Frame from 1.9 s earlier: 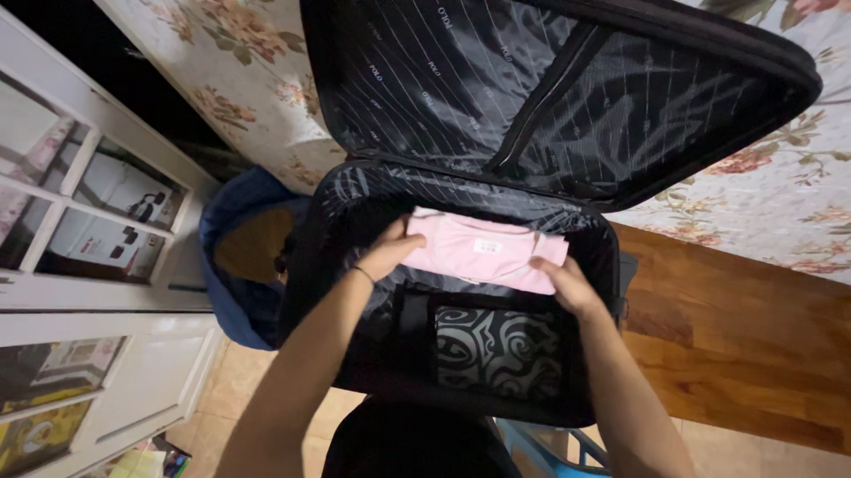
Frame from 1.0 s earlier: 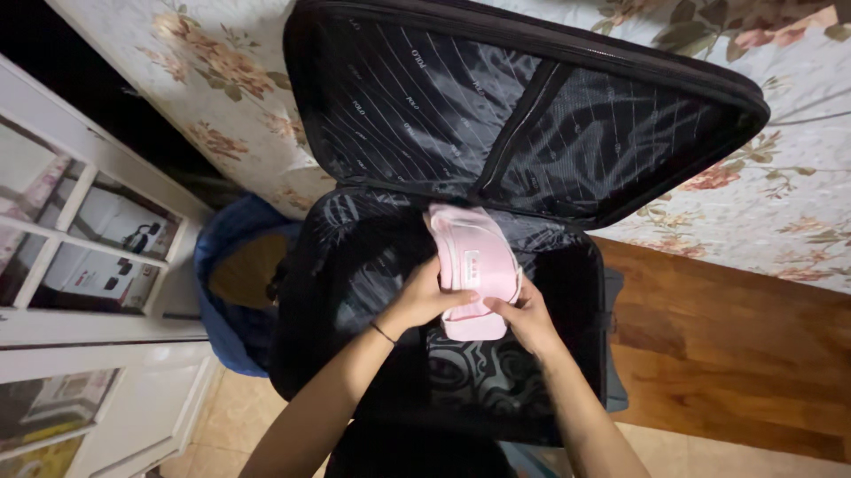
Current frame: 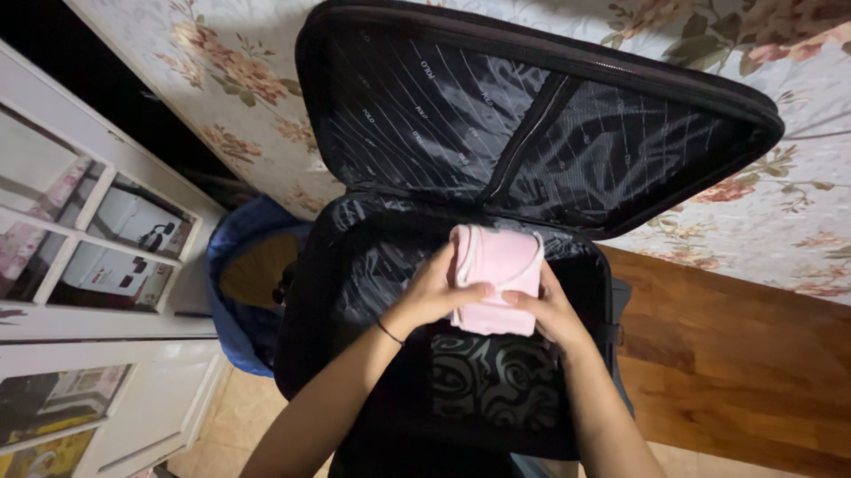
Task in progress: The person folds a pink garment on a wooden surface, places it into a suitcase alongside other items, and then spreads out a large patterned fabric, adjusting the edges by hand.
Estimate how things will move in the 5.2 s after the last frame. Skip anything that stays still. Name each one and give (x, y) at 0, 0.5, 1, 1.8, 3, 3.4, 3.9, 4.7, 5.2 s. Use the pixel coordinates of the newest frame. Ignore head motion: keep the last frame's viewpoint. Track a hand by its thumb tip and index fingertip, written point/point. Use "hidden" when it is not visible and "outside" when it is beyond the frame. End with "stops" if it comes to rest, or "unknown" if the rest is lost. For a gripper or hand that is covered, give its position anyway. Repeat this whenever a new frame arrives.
pink garment: (496, 279) (482, 281) (421, 315) (391, 375) (383, 362) (394, 367) (347, 366) stops
left hand: (488, 284)/(478, 241) (475, 275)/(471, 252) (401, 300)/(401, 259) (392, 344)/(398, 322) (379, 357)/(382, 321) (397, 348)/(421, 332) (391, 385)/(430, 325) (471, 400)/(510, 372) (443, 398)/(475, 346)
right hand: (505, 295)/(514, 250) (501, 284)/(495, 265) (458, 312)/(448, 285) (407, 386)/(401, 327) (396, 381)/(400, 323) (447, 400)/(446, 317) (507, 409)/(508, 325) (515, 427)/(520, 349) (513, 429)/(506, 349)

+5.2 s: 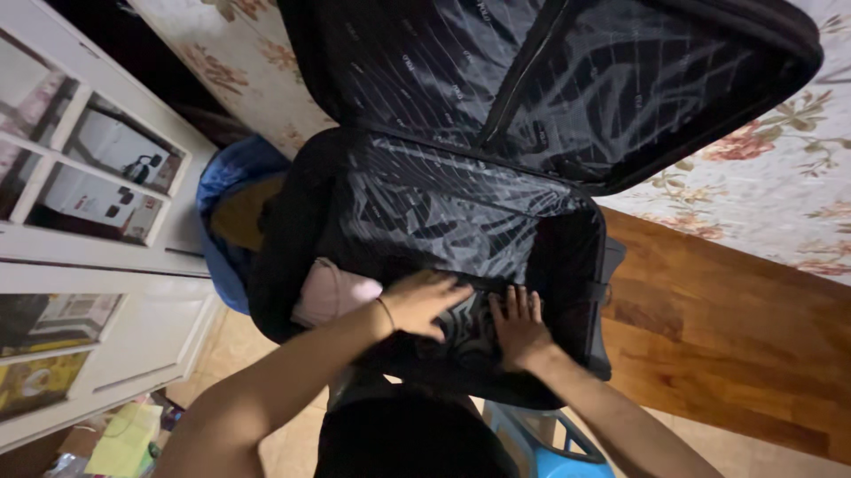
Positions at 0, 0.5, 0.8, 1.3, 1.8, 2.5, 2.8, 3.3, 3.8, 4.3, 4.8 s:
pink garment: (334, 296) (351, 306) (354, 310) (358, 312) (358, 305) (341, 290) stops
left hand: (428, 335)/(464, 288) (346, 288)/(363, 264) (348, 299)/(365, 270) (347, 302)/(362, 274) (375, 266)/(361, 257) (385, 296)/(404, 269) (382, 295)/(407, 271) (443, 334)/(484, 303) (444, 323)/(479, 299) (481, 355)/(464, 331) (399, 309)/(380, 299)
right hand: (494, 366)/(494, 293) (366, 333)/(368, 262) (363, 335)/(366, 265) (360, 332)/(372, 272) (403, 273)/(430, 243) (440, 350)/(442, 266) (451, 351)/(443, 271) (513, 358)/(505, 288) (501, 347)/(497, 287) (483, 349)/(498, 311) (474, 343)/(492, 319)

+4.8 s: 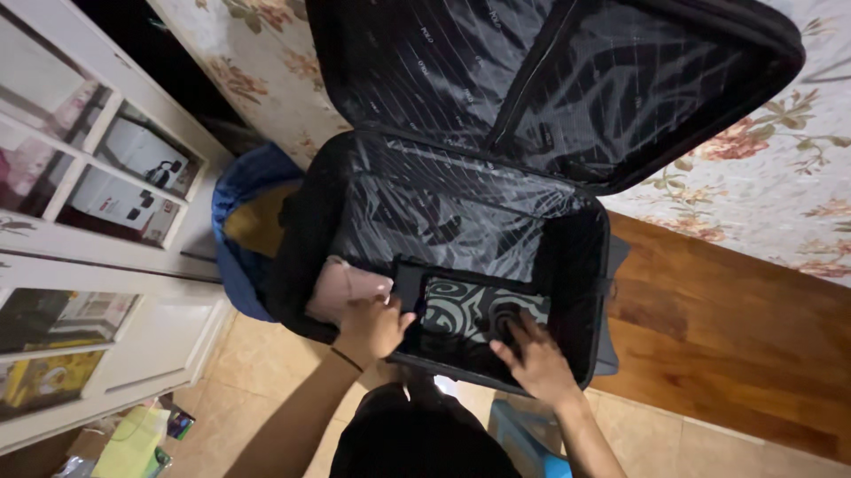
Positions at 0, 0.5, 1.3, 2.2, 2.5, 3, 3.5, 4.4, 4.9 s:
left hand: (416, 315)/(397, 306) (518, 368)/(513, 335) (686, 370)/(669, 332) (786, 403)/(771, 362) (805, 403)/(790, 366) (824, 364)/(823, 344) outside outside/(850, 299) (829, 326)/(821, 300)
right hand: (492, 346)/(509, 322) (520, 341)/(523, 326) (653, 362)/(663, 334) (751, 392)/(772, 370) (774, 397)/(795, 374) (849, 385)/outside outside outside outside

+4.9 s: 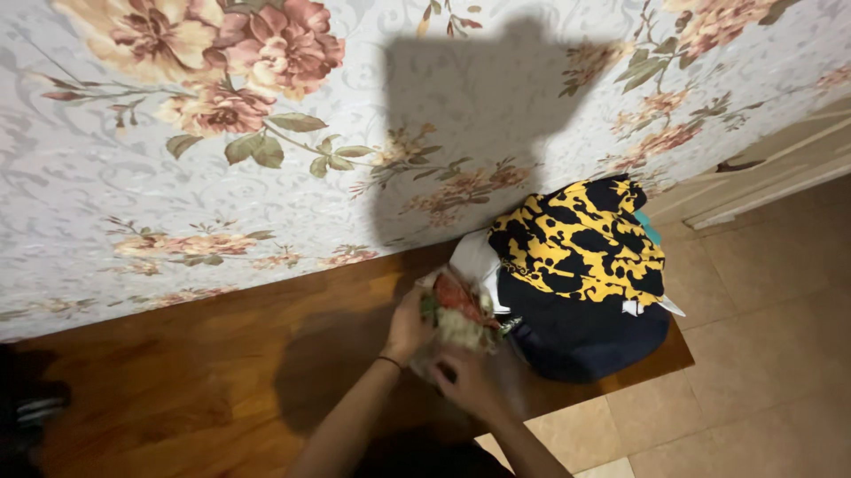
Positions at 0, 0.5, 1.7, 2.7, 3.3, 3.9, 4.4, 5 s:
cream fabric with red, green and navy pattern: (459, 325) (515, 325) (499, 356) (366, 353) (187, 390) (152, 389) (160, 436) (221, 468)
left hand: (435, 314)/(425, 288) (459, 304)/(451, 280) (405, 319)/(403, 306) (253, 327)/(252, 309) (240, 350)/(240, 325) (289, 346)/(289, 313) (271, 311)/(264, 308) (264, 332)/(258, 321)
right hand: (442, 363)/(446, 348) (492, 339)/(508, 311) (458, 327)/(453, 318) (417, 340)/(430, 317) (339, 362)/(359, 320) (323, 331)/(329, 295) (326, 323)/(325, 302) (386, 306)/(389, 299)

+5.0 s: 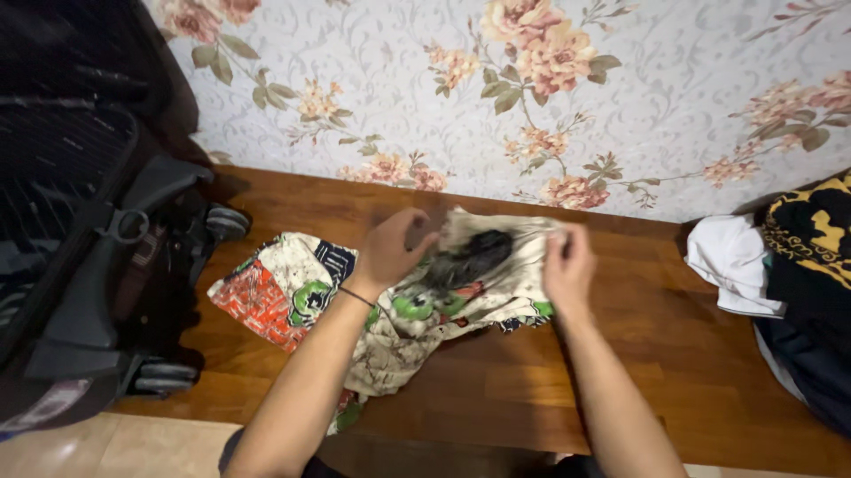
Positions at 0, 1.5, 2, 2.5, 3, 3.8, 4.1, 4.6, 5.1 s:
cream fabric with red, green and navy pattern: (406, 303) (408, 303) (424, 301) (464, 288) (460, 288) (503, 229) (491, 253) (441, 272) (504, 258)
left hand: (430, 229)/(421, 225) (451, 268)/(445, 258) (434, 274)/(430, 251) (431, 275)/(425, 262) (437, 287)/(432, 253) (427, 242)/(412, 191) (376, 236)/(370, 211) (533, 284)/(536, 240) (423, 220)/(429, 215)
right hand: (547, 234)/(548, 231) (515, 261)/(524, 235) (593, 238)/(590, 223) (523, 269)/(523, 244) (536, 264)/(558, 209) (523, 266)/(548, 238) (661, 221)/(659, 222) (561, 288)/(591, 271) (732, 250)/(743, 242)

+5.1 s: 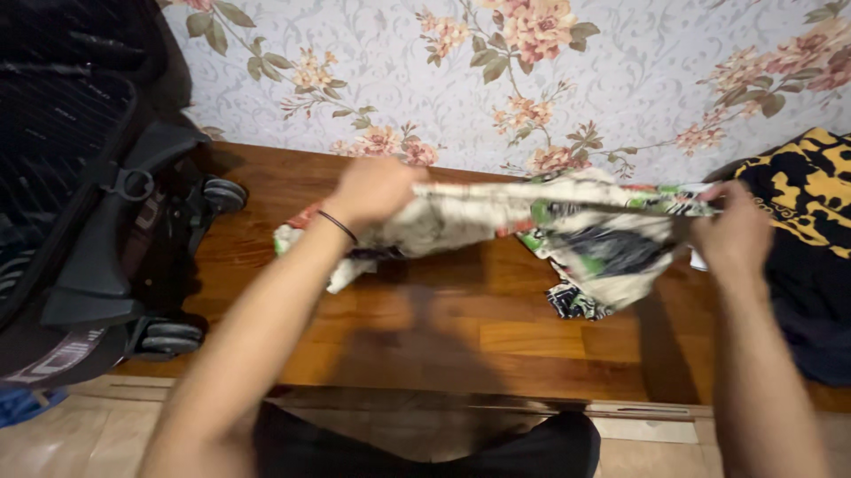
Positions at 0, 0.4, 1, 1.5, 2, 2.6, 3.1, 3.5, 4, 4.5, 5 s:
cream fabric with red, green and navy pattern: (492, 226) (484, 174) (455, 162) (449, 260) (451, 296) (460, 318) (447, 291) (450, 305) (464, 297) (463, 292) (442, 303)
left hand: (415, 188)/(420, 184) (272, 82)/(278, 63) unknown
right hand: (698, 213)/(707, 204) (754, 198)/(776, 172) (744, 171)/(788, 144) (634, 205)/(662, 172) (579, 244)/(590, 227) (543, 263)/(554, 231) (625, 197)/(642, 193) (563, 222)/(574, 216) (511, 198)/(508, 199) (471, 227)/(477, 207) (489, 220)/(492, 202)

